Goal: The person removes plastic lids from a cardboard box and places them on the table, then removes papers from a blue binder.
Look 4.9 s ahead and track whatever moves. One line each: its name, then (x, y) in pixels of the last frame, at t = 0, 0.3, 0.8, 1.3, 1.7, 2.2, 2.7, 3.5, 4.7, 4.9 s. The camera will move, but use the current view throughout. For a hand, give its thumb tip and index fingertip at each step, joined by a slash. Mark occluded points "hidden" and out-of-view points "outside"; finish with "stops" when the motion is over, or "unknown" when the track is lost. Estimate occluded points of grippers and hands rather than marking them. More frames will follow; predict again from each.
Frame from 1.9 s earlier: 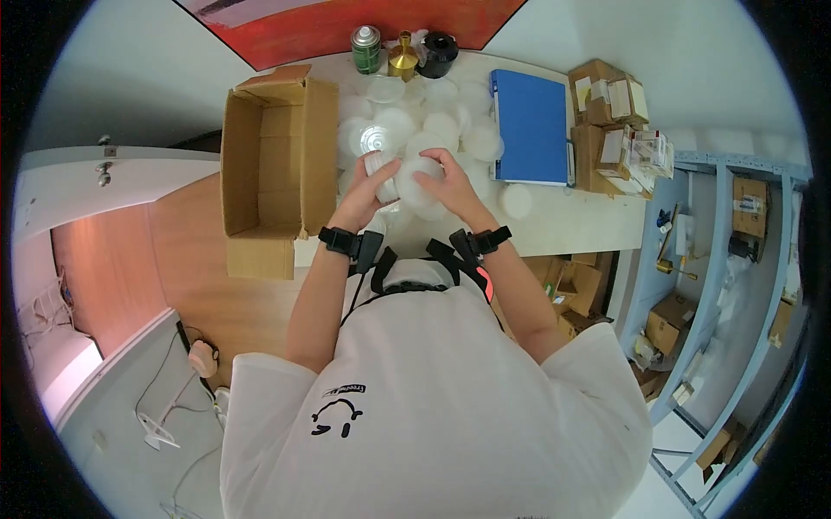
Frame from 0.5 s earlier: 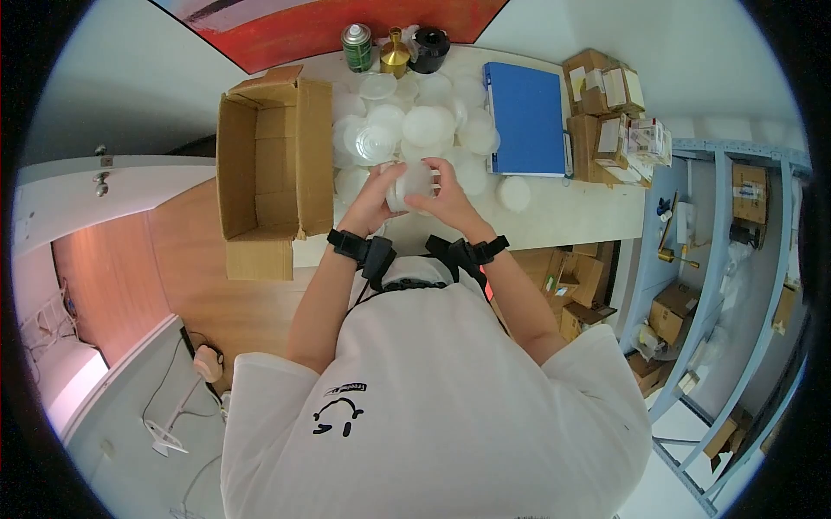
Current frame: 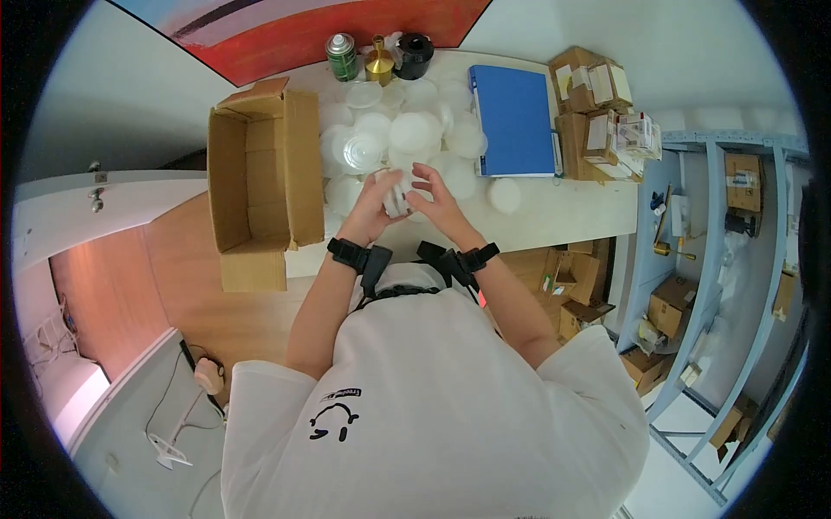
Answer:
stack of small plastic lids: (396, 195) (402, 197) (404, 190) (402, 184) (404, 187) (404, 194) (388, 196) (369, 196) hidden hidden
large translucent plastic lid: hidden hidden hidden hidden hidden hidden (404, 190) (414, 182) (402, 167) (402, 167)
left hand: (396, 172)/(399, 170) (406, 181)/(402, 170) (416, 180)/(410, 167) (403, 165)/(401, 156) (408, 167)/(411, 160) (397, 164)/(409, 169) (375, 160)/(396, 172) (355, 166)/(374, 175) (363, 233)/(355, 237) (363, 222)/(364, 224)
right hand: (406, 198)/(413, 168) (411, 196)/(413, 166) (405, 207)/(418, 165) (440, 157)/(469, 139) (426, 178)/(427, 159) (394, 223)/(405, 167) (402, 204)/(426, 155) (417, 176)/(418, 167) (428, 206)/(448, 189) (439, 230)/(454, 220)

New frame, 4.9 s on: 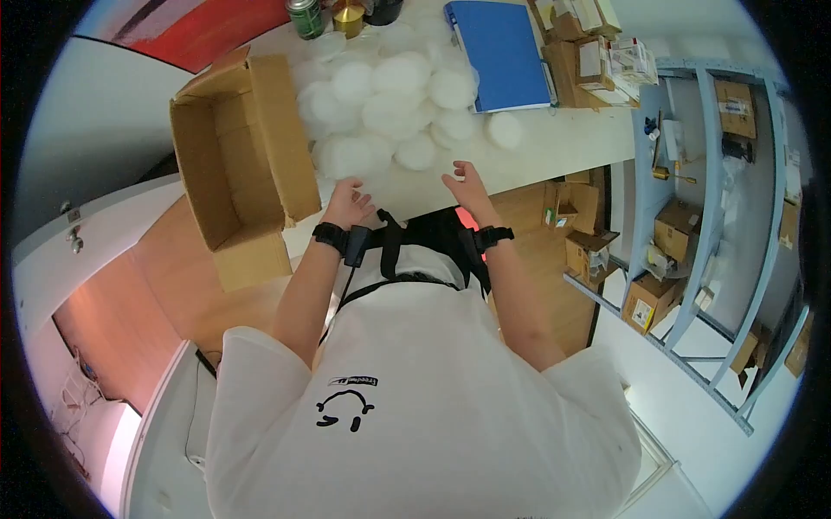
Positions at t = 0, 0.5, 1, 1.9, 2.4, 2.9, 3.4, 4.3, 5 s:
small translucent plastic lid: (505, 130) (505, 130) (505, 130) (505, 130) (505, 130) (505, 130) (499, 135) (428, 136) hidden
stack of small plastic lids: hidden hidden (441, 163) (424, 157) (426, 158) (430, 152) (430, 152) (419, 159) (410, 151)
left hand: (359, 182)/(360, 183) (351, 185)/(352, 189) (449, 155)/(438, 153) (448, 155)/(402, 164) (418, 152)/(412, 158) (408, 152)/(393, 157) (445, 157)/(421, 152) (429, 151)/(429, 136) (417, 133)/(409, 130)
right hand: (443, 175)/(456, 163) (415, 175)/(419, 143) (459, 180)/(444, 150) (447, 179)/(452, 136) (434, 174)/(440, 142) (475, 145)/(491, 116) (498, 144)/(517, 124) (438, 151)/(430, 131) (431, 138)/(442, 92)

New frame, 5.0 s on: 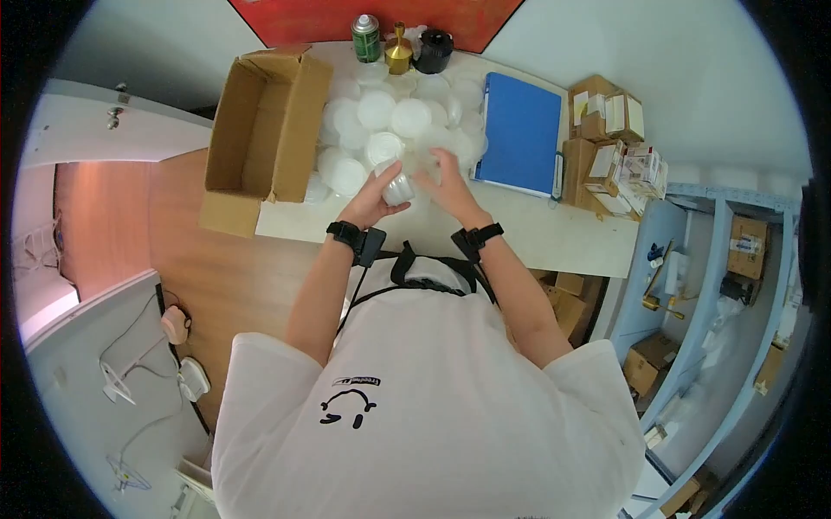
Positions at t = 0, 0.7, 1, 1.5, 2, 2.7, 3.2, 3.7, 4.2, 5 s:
stack of small plastic lids: (395, 184) (392, 184) (388, 178) (393, 179) (383, 170) (373, 163) (373, 160) (371, 154) (376, 148) (346, 178)
left hand: (397, 165)/(399, 164) (393, 163)/(401, 163) (381, 155)/(391, 155) (378, 150)/(399, 157) (374, 148)/(390, 146) (360, 137)/(379, 139) (361, 130)/(377, 133) (335, 124)/(378, 133) (352, 115)/(388, 126) (353, 176)/(364, 190)
right hand: (415, 179)/(440, 142) (398, 184)/(410, 148) (407, 135)/(437, 105) (394, 179)/(399, 143) (390, 167)/(394, 136) (369, 165)/(378, 123) (364, 162)/(380, 112) (374, 118)/(401, 88) (365, 161)/(373, 113) (386, 104)/(420, 70)

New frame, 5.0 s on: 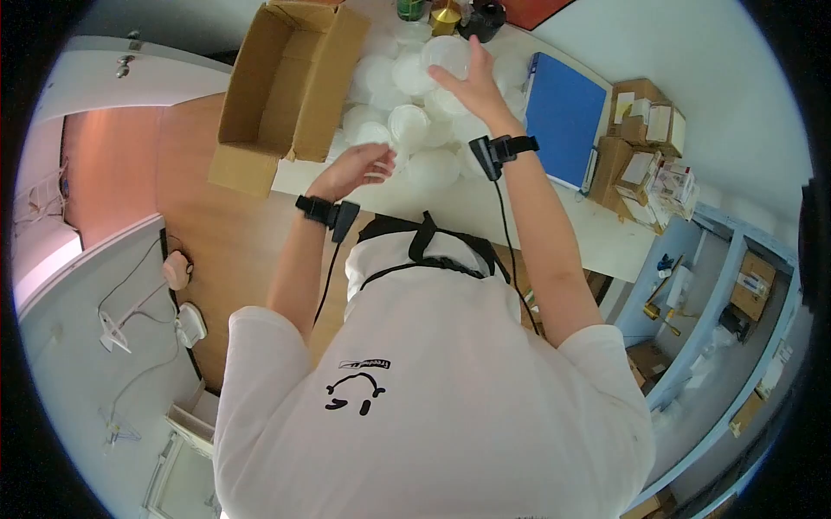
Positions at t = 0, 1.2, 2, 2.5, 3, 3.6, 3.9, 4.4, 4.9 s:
left hand: (385, 143)/(394, 158) (377, 236)/(378, 235) (390, 258)/(392, 252) (418, 247)/(419, 240) (417, 247)/(418, 241) (443, 242)/(444, 237) (395, 246)/(400, 242) (385, 234)/(385, 231) (463, 204)/(462, 200)
right hand: (431, 71)/(472, 39) (479, 127)/(492, 112) (501, 170)/(507, 157) (514, 176)/(518, 163) (519, 182)/(522, 169) (525, 194)/(526, 184) (539, 212)/(542, 206) (539, 248)/(542, 243) (556, 225)/(560, 221)

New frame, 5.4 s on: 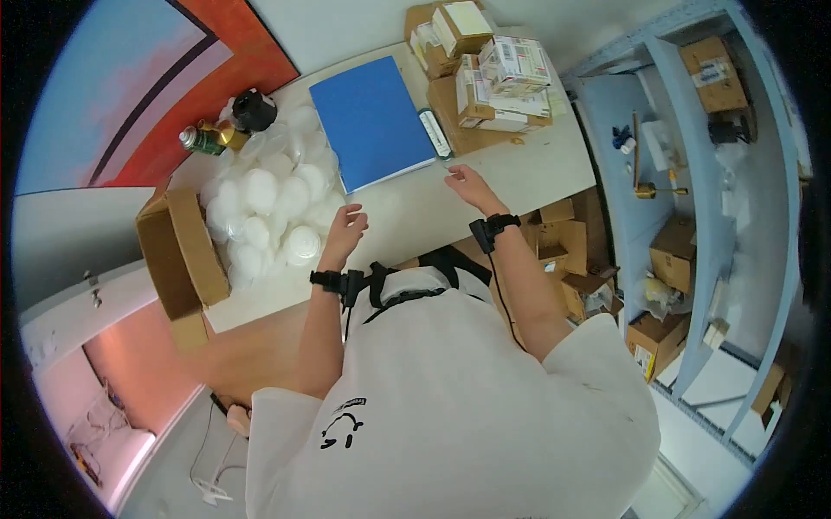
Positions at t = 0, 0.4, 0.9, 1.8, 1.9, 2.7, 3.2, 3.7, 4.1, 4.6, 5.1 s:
dark blue binder: (373, 123) (370, 122) (368, 122) (335, 164) (342, 163) (346, 161) (346, 159) (351, 164) (340, 164) (345, 166) (346, 175)
stack of printed papers: hidden hidden (416, 106) (382, 140) (383, 139) (366, 136) (366, 136) (366, 136) (377, 141) (394, 143) (400, 154)
left hand: (366, 215)/(360, 207) (380, 195)/(353, 176) (386, 176)/(353, 174) (284, 242)/(264, 227) (321, 217)/(311, 198) (344, 194)/(333, 182) (343, 193)/(331, 183) (344, 195)/(341, 188) (280, 228)/(255, 223) (289, 233)/(283, 227) (294, 241)/(292, 233)
right hand: (444, 179)/(450, 170) (421, 162)/(431, 148) (420, 165)/(428, 162) (419, 168)/(429, 160) (425, 174)/(434, 168) (352, 175)/(358, 171) (350, 174)/(357, 170) (359, 180)/(361, 171) (400, 170)/(409, 158) (442, 165)/(445, 166) (447, 185)/(449, 173)

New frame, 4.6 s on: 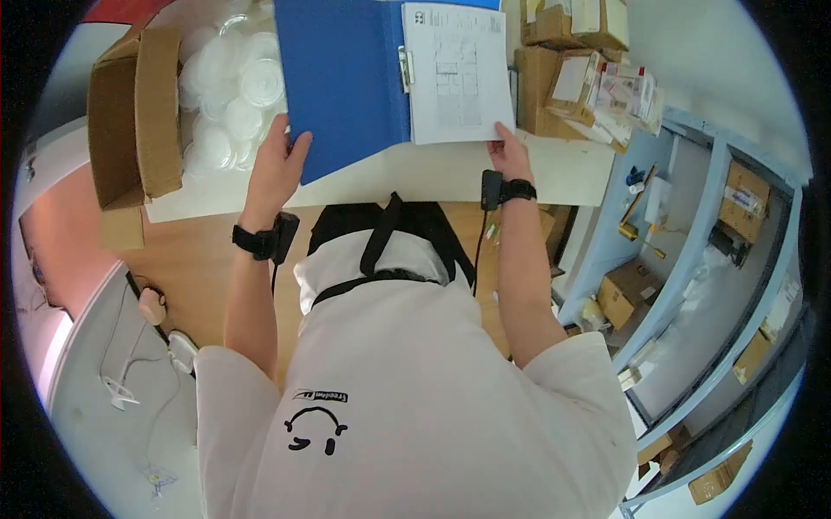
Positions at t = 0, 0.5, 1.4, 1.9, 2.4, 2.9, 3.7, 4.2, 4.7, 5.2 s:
dark blue binder: (397, 73) (416, 92) (418, 175) (410, 166) (407, 166) (407, 166) (404, 157) (415, 166) (381, 163) (381, 163)
stack of printed papers: (458, 74) (468, 93) (465, 161) (466, 156) (466, 156) (466, 156) (458, 153) (468, 159) (447, 153) (485, 164)
left hand: (308, 136)/(298, 122) (334, 162)/(333, 148) (405, 227)/(406, 204) (424, 233)/(413, 194) (427, 236)/(411, 197) (430, 232)/(414, 195) (436, 190)/(415, 184) (445, 200)/(442, 181) (432, 200)/(422, 178) (429, 174)/(448, 166)
right hand: (497, 125)/(497, 126) (503, 153)/(507, 139) (494, 209)/(503, 196) (425, 200)/(420, 184) (417, 194)/(419, 189) (426, 193)/(429, 188) (486, 189)/(509, 177) (500, 189)/(505, 174) (490, 183)/(497, 167) (521, 193)/(513, 184)

